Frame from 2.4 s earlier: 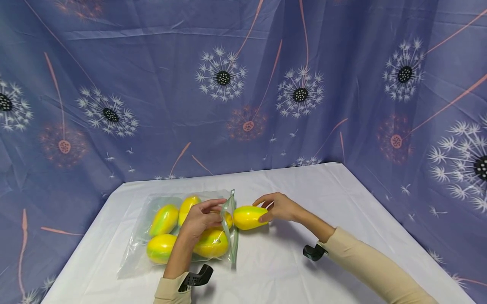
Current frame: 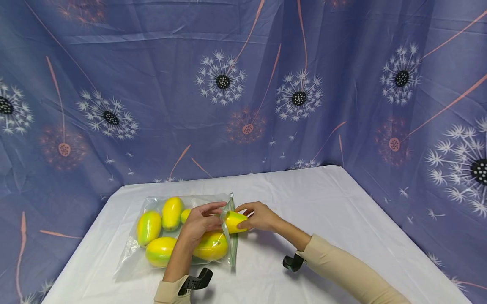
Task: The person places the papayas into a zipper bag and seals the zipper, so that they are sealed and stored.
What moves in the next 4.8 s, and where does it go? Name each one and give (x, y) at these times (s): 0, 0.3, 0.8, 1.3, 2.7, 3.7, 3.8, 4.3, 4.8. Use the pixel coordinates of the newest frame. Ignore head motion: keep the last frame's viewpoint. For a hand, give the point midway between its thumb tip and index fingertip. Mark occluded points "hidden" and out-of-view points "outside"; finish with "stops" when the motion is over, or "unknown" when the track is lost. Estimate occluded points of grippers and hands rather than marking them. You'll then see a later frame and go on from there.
yellow papaya: (234, 222) (233, 222) (231, 223) (230, 223) (223, 224) (218, 222) stops
left hand: (224, 214) (224, 214) (224, 214) (225, 214) (225, 215) (226, 214) (227, 214) (231, 214) (233, 188)
right hand: (235, 222) (238, 224) (235, 224) (233, 224) (230, 228) (236, 225) (240, 224) (247, 212) (246, 205)

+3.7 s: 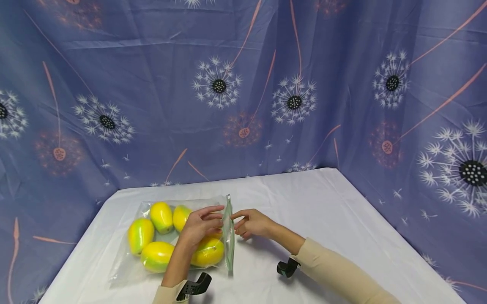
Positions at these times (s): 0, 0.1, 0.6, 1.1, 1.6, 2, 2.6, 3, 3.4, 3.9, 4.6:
left hand: (223, 216) (223, 216) (228, 217) (229, 191) (229, 195) (229, 195) (228, 194) (228, 194) (227, 194) (228, 196) (225, 193)
right hand: (233, 228) (237, 226) (244, 215) (243, 208) (243, 205) (238, 202) (230, 200) (229, 200) (229, 200) (230, 202) (228, 217)

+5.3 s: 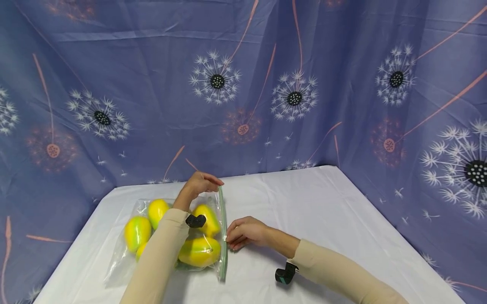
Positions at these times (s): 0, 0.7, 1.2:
right hand: (225, 240) (227, 259) (229, 263)

